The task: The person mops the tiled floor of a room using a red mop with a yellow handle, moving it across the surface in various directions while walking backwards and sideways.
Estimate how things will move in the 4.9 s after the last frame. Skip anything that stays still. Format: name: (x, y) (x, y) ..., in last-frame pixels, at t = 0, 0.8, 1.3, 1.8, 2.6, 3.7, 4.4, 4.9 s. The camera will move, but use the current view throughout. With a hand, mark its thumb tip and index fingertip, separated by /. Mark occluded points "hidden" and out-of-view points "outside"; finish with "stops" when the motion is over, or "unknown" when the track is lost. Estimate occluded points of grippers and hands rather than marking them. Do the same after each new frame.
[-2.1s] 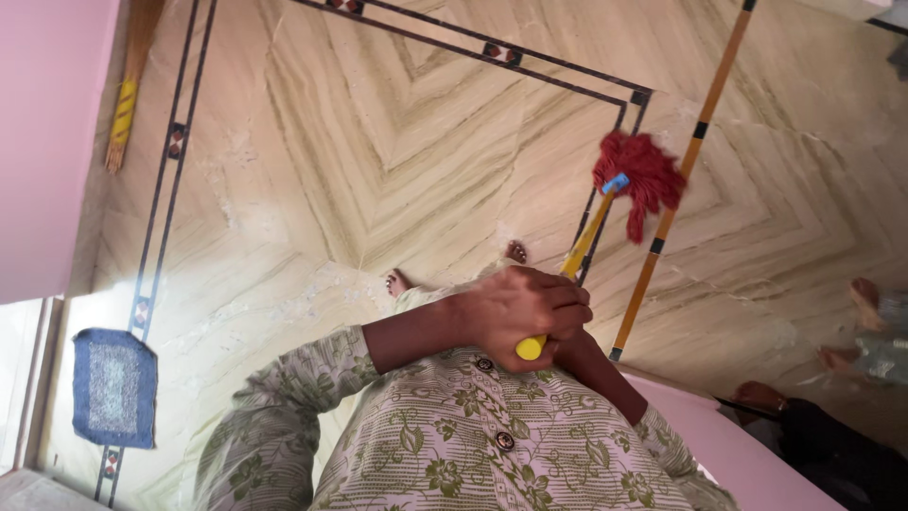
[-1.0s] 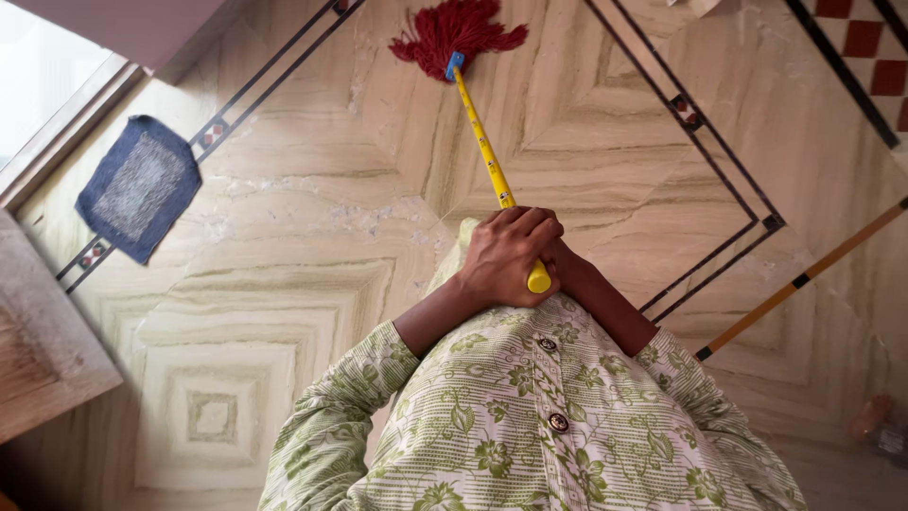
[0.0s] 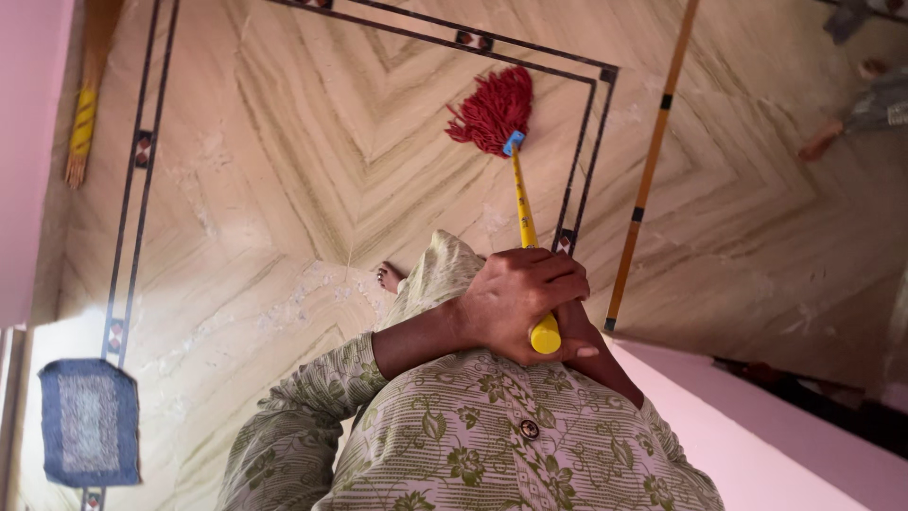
red mop with yellow handle: (521, 194) (611, 229) (443, 205) (234, 180) (260, 178) (544, 216) (421, 206) (388, 184)
left hand: (587, 352)/(575, 297) (571, 321)/(592, 295) (405, 321)/(419, 284) (255, 301)/(239, 272) (297, 308)/(287, 279) (509, 357)/(519, 330) (468, 353)/(463, 310) (451, 317)/(447, 285)
right hand: (567, 325)/(573, 288) (583, 301)/(595, 275) (407, 273)/(393, 263) (307, 300)/(294, 285) (322, 316)/(305, 292) (508, 343)/(511, 319) (472, 329)/(462, 300) (475, 292)/(455, 265)

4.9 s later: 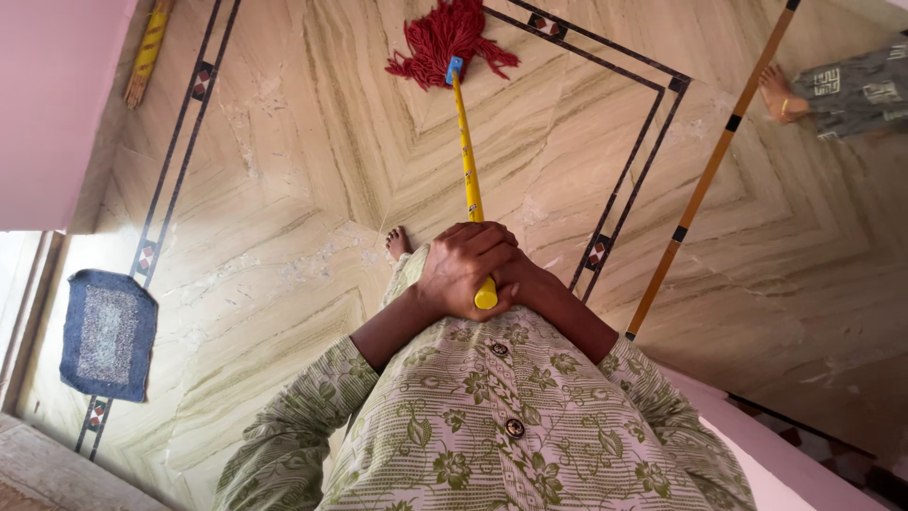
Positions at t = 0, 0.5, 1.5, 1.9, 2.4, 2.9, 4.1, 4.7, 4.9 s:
red mop with yellow handle: (467, 143) (569, 191) (407, 234) (256, 243) (220, 237) (214, 202) (231, 106) (170, 26) (149, 21)
left hand: (510, 286)/(513, 253) (532, 325)/(556, 292) (335, 391)/(354, 353) (228, 411)/(225, 370) (224, 390)/(217, 361) (277, 342)/(271, 314) (352, 208)/(335, 184) (308, 139)/(289, 116) (280, 118)/(256, 95)
right hand: (525, 271)/(510, 241) (536, 327)/(569, 306) (356, 357)/(342, 331) (293, 374)/(269, 359) (294, 319)/(277, 306) (310, 329)/(289, 308) (339, 161)/(301, 145) (300, 111)/(261, 93) (264, 79)/(224, 64)

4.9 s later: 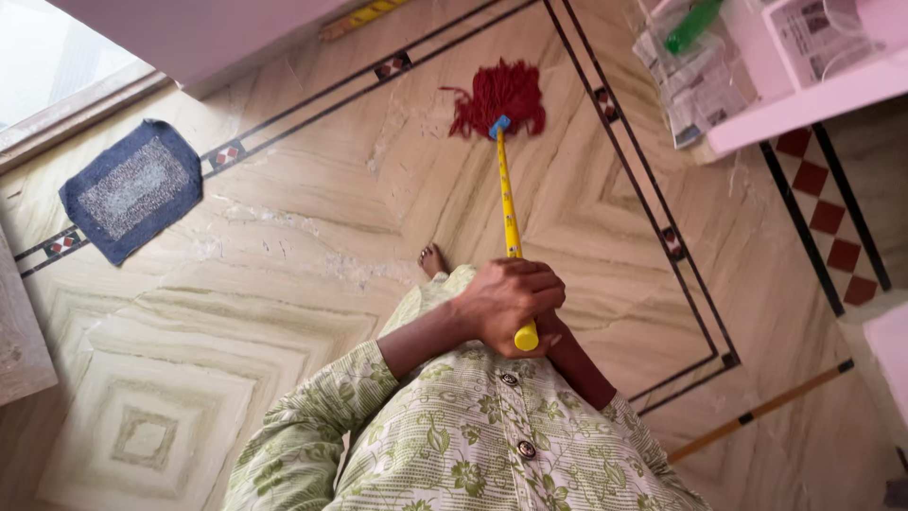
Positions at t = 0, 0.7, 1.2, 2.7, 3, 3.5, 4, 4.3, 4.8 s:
red mop with yellow handle: (506, 190) (521, 47) outside outside outside (383, 61) (300, 103) (286, 115) (268, 41)
left hand: (545, 338)/(542, 307) (548, 206)/(549, 178) (658, 112)/(641, 92) (640, 85)/(612, 68) (596, 77)/(568, 62) (536, 117)/(509, 101) (452, 135)/(424, 124) (444, 107)/(412, 102) outside
right hand: (558, 303)/(540, 273) (580, 174)/(560, 142) (680, 80)/(655, 50) (633, 29)/(596, 16) (601, 54)/(564, 46) (526, 104)/(487, 101) (450, 124)/(413, 127) (424, 97)/(387, 107) outside

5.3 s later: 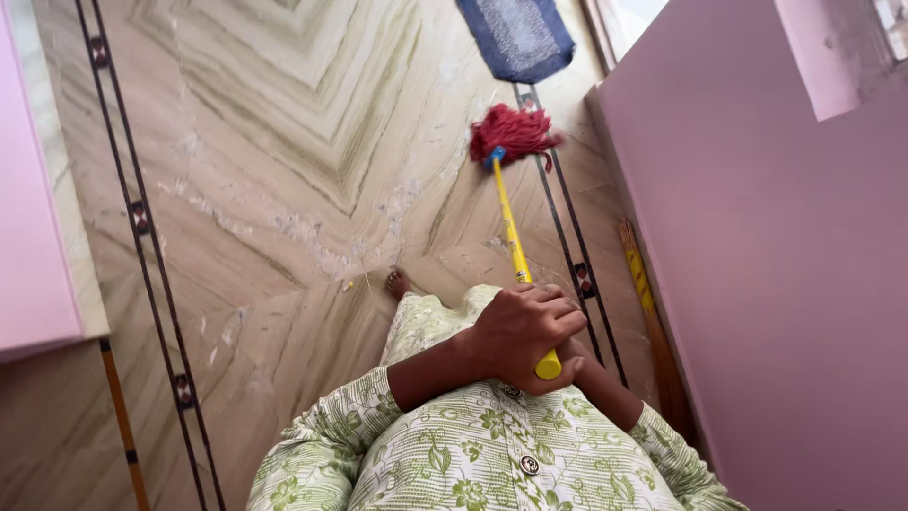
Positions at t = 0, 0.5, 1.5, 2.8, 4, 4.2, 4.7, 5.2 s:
red mop with yellow handle: (506, 216) (460, 213) (366, 183) (212, 89) (510, 41) (508, 96) (494, 176) (482, 262)
left hand: (568, 365)/(561, 330) (542, 348)/(534, 314) (426, 291)/(417, 261) (260, 187)/(243, 161) outside outside/(432, 12) (385, 76)/(414, 102) (347, 204)/(353, 217)
right hand: (579, 349)/(561, 314) (549, 339)/(528, 308) (444, 283)/(430, 273) (265, 185)/(284, 174) (430, 87)/(444, 98) (436, 96)/(455, 108) (404, 127)/(426, 125) (422, 206)/(422, 217)

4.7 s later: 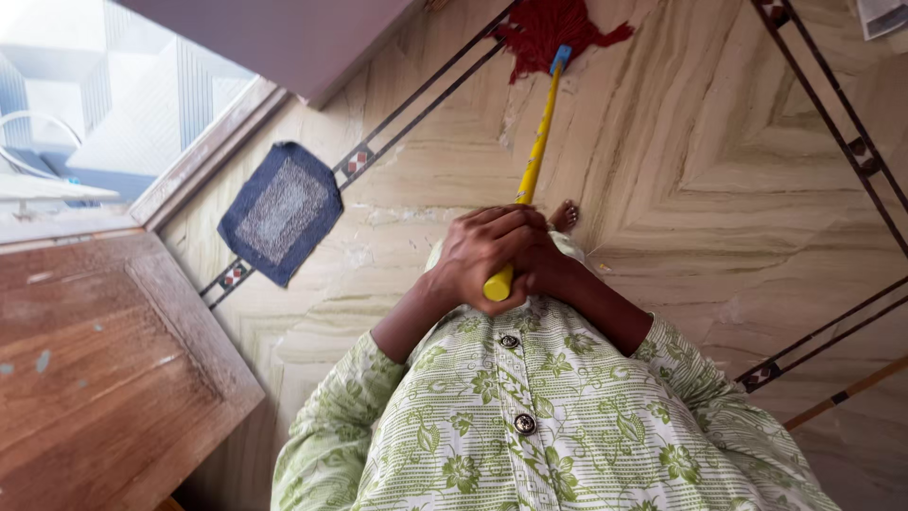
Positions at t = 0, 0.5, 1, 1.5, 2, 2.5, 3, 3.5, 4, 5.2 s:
red mop with yellow handle: (543, 129) (677, 90) (866, 143) outside outside outside outside outside outside outside
left hand: (525, 282)/(540, 241) (700, 261)/(723, 248) (828, 331)/(864, 338) (873, 245)/(889, 241) (907, 37)/outside (894, 63)/outside outside outside outside outside
right hand: (496, 257)/(480, 237) (598, 198)/(608, 192) (729, 223)/(741, 224) (799, 186)/(808, 184) (726, 15)/(735, 15) outside (835, 101)/(857, 74) (873, 210)/(894, 200) (865, 100)/(893, 86) (817, 118)/(841, 86)

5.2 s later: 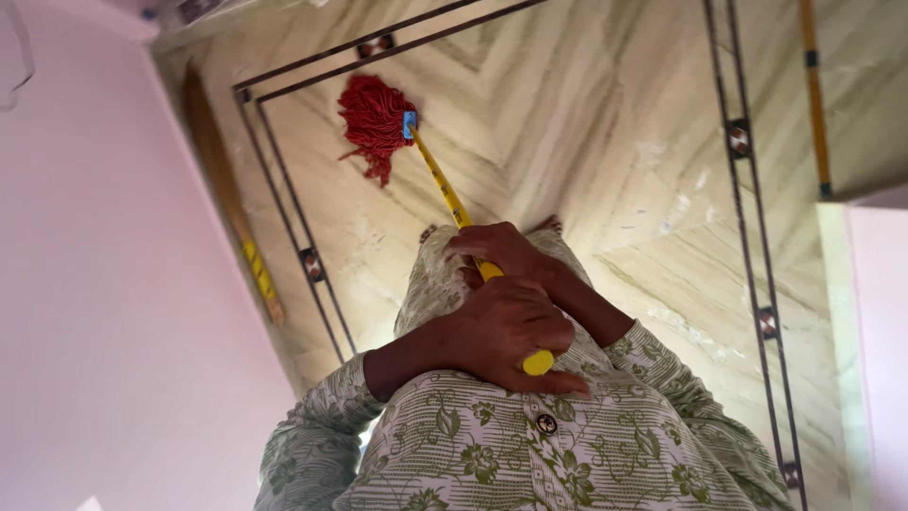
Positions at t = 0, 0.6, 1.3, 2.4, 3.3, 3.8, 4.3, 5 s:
red mop with yellow handle: (444, 187) (816, 111) outside outside outside outside outside outside
left hand: (578, 395)/(538, 352) (849, 299)/(818, 278) outside outside outside outside outside outside
right hand: (466, 269)/(447, 256) (709, 205)/(709, 188) (789, 137)/(796, 127) outside outside outside outside outside

